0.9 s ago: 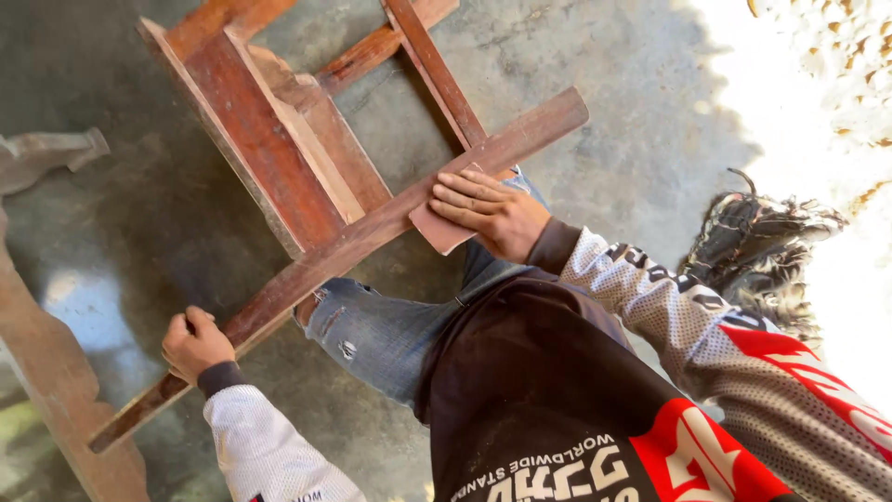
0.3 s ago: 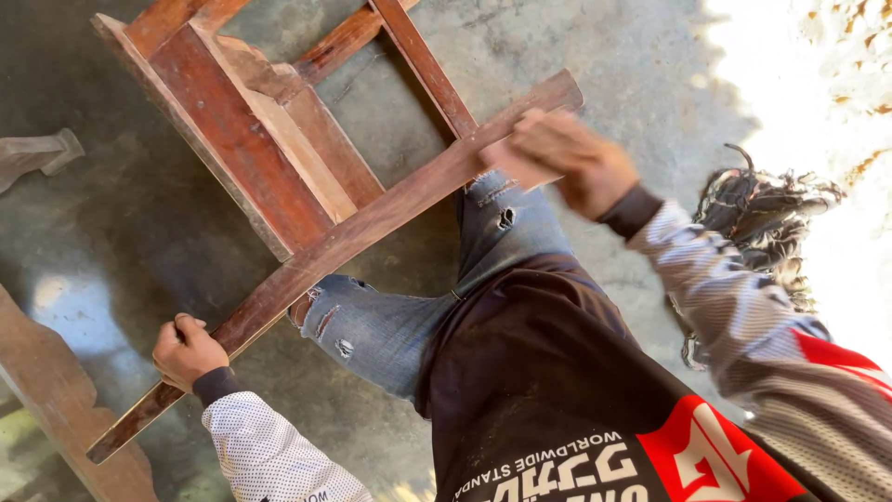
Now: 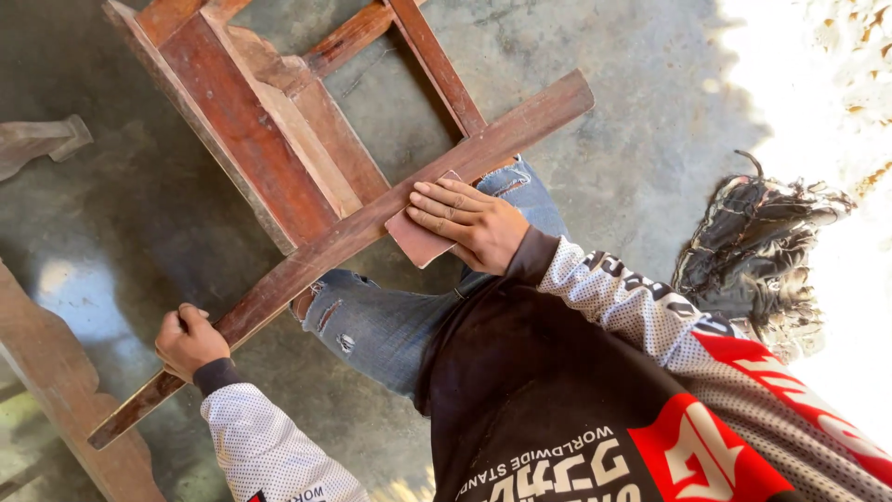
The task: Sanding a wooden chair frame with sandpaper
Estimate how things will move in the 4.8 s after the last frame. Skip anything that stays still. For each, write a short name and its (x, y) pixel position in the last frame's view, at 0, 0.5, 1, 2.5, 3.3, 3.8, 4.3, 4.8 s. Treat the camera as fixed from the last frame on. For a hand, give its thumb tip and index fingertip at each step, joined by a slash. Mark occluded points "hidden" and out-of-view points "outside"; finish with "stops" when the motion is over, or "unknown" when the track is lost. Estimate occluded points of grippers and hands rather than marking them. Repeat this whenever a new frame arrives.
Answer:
reddish sandpaper piece: (426, 226) (437, 225) (396, 230) (542, 109) (355, 244) (378, 219) (376, 220) (361, 247)
reddish wooden chair frame: (323, 170) (328, 170) (328, 169) (343, 158) (335, 180) (343, 180) (345, 184) (338, 180)
right hand: (443, 240)/(410, 206) (448, 240)/(422, 201) (410, 241)/(379, 209) (556, 132)/(533, 93) (356, 261)/(322, 251) (367, 246)/(339, 225) (362, 252)/(327, 217) (369, 279)/(322, 261)

